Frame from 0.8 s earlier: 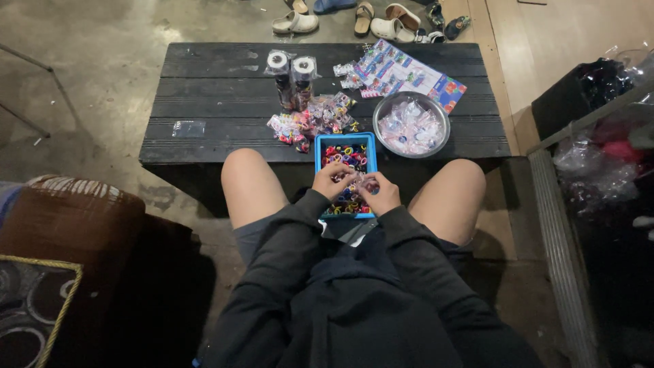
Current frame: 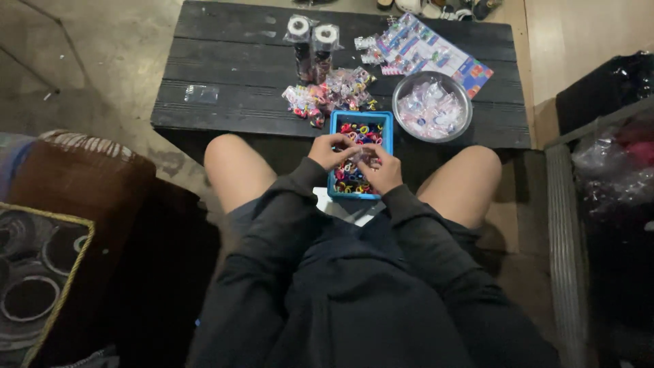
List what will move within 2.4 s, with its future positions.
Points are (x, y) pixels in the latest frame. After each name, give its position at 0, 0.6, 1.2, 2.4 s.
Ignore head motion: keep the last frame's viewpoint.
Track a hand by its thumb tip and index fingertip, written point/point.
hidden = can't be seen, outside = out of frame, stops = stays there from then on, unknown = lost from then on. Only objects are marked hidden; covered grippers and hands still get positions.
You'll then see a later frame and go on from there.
left hand: (360, 151)/(356, 147) (351, 143)/(349, 137) (361, 143)/(358, 144) (368, 153)/(369, 144)
right hand: (359, 165)/(362, 147) (352, 154)/(353, 135) (361, 153)/(361, 136) (366, 155)/(366, 139)

